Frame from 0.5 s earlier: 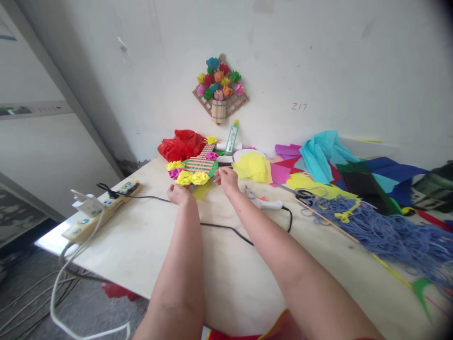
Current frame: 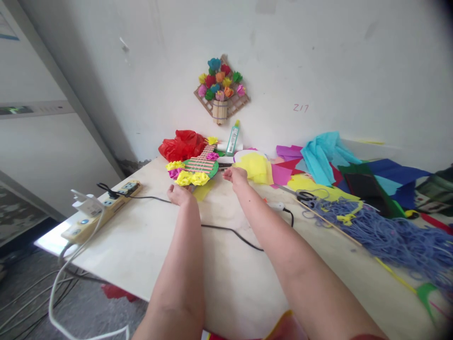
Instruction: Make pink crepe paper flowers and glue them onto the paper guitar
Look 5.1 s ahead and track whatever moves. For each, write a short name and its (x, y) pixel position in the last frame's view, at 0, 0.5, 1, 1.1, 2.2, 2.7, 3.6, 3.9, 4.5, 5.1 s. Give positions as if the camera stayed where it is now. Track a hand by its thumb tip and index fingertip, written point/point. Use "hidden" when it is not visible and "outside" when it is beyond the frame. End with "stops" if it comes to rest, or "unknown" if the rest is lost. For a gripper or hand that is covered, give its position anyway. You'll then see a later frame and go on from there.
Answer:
left hand: (179, 185)/(173, 184) (178, 185)/(173, 183) (178, 186)/(173, 183) (178, 186)/(173, 183) (177, 185)/(172, 183) (177, 185)/(172, 183) (182, 181)/(174, 181) (217, 170)/(216, 165) (250, 183)/(252, 180) (246, 185)/(246, 181)
right hand: (230, 169)/(229, 168) (211, 184)/(209, 179) (211, 180)/(211, 181) (214, 177)/(214, 179) (218, 164)/(216, 166) (222, 164)/(220, 165) (229, 158)/(232, 160) (248, 162)/(250, 168) (284, 173)/(287, 179) (313, 168)/(311, 175)

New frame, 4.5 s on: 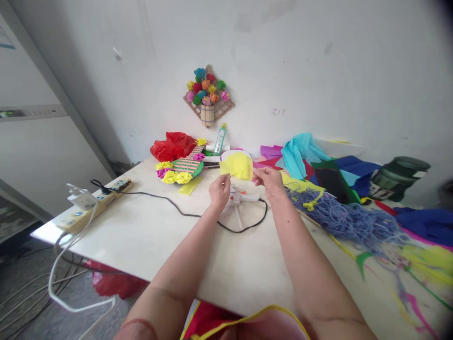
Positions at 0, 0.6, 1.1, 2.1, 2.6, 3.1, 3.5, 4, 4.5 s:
left hand: (228, 178)/(230, 175) (226, 179)/(227, 176) (243, 180)/(242, 176) (238, 178)/(239, 183) (240, 175)/(239, 181) (228, 171)/(229, 178) (234, 173)/(233, 181) (234, 172)/(237, 185) (217, 170)/(218, 175)
right hand: (253, 167)/(257, 173) (278, 163)/(277, 169) (246, 169)/(244, 177) (242, 180)/(240, 187) (237, 176)/(240, 186) (236, 177)/(239, 181) (238, 176)/(238, 175) (232, 172)/(229, 178) (283, 168)/(282, 168)

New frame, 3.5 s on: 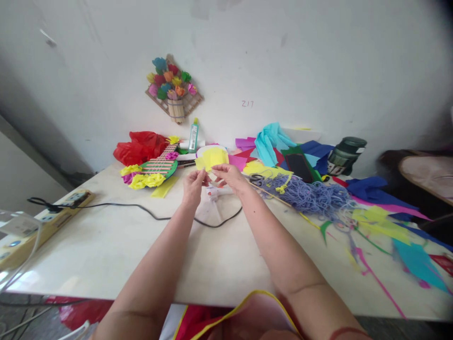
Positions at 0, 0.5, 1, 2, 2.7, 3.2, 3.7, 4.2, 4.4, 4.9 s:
white hot glue gun: (215, 192) (215, 192) (215, 192) (209, 190) (204, 191) (203, 192) (207, 191) (206, 190) (199, 191) (188, 189)
left hand: (205, 169)/(207, 177) (205, 168)/(211, 180) (189, 168)/(191, 173) (186, 178)/(186, 176) (185, 185)/(185, 182) (173, 188)/(171, 185) (185, 186)/(186, 181) (185, 186)/(185, 181) (174, 183)/(176, 178) (171, 182)/(173, 178)
right hand: (211, 171)/(211, 170) (203, 168)/(202, 175) (254, 158)/(254, 158) (219, 193)/(219, 188) (215, 192)/(216, 187) (217, 187)/(219, 184) (222, 185)/(221, 183) (219, 193)/(217, 188) (213, 193)/(212, 189) (204, 192)/(204, 186)

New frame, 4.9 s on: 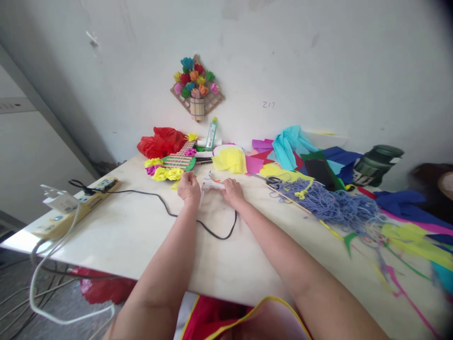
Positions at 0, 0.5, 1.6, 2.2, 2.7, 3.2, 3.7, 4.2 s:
yellow crepe paper square: hidden hidden (226, 161) (225, 161) (236, 160) (251, 190) (252, 191) (252, 194)
left hand: (191, 177)/(193, 173) (199, 177)/(200, 173) (223, 177)/(224, 182) (225, 178)/(225, 182) (224, 163)/(217, 158) (245, 177)/(240, 180) (229, 189)/(232, 181) (215, 189)/(226, 185)
right hand: (221, 189)/(221, 184) (242, 178)/(240, 178) (238, 170)/(236, 162) (235, 163)/(238, 160) (257, 157)/(252, 159) (258, 176)/(256, 170) (257, 183)/(257, 185) (258, 185)/(258, 186)

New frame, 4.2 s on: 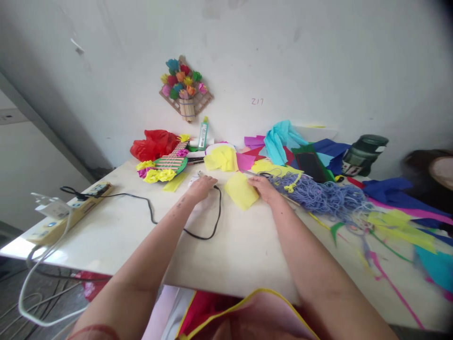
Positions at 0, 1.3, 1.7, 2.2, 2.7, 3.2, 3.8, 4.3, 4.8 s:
white hot glue gun: (198, 180) (183, 187) (183, 187) (183, 187) (183, 187) (189, 185) (184, 184) (176, 186) (176, 186)
yellow crepe paper square: (241, 191) (252, 182) (246, 188) (242, 191) (242, 192) (242, 191) (242, 192) (242, 191) (244, 188)
folded yellow paper strip: (173, 183) (173, 183) (173, 183) (171, 185) (142, 195) (137, 197) stops
left hand: (206, 187)/(217, 183) (231, 180)/(228, 175) (201, 180)/(201, 176) (169, 189)/(162, 191) (132, 203)/(119, 203) (189, 180)/(184, 178) (188, 190)/(187, 191) (173, 195)/(177, 192) (211, 178)/(209, 179)
right hand: (246, 182)/(247, 182) (255, 177)/(257, 176) (251, 180)/(251, 180) (245, 184)/(246, 185) (245, 184)/(245, 185) (245, 184)/(246, 185) (245, 184)/(245, 185) (246, 184)/(246, 185) (248, 180)/(249, 181)

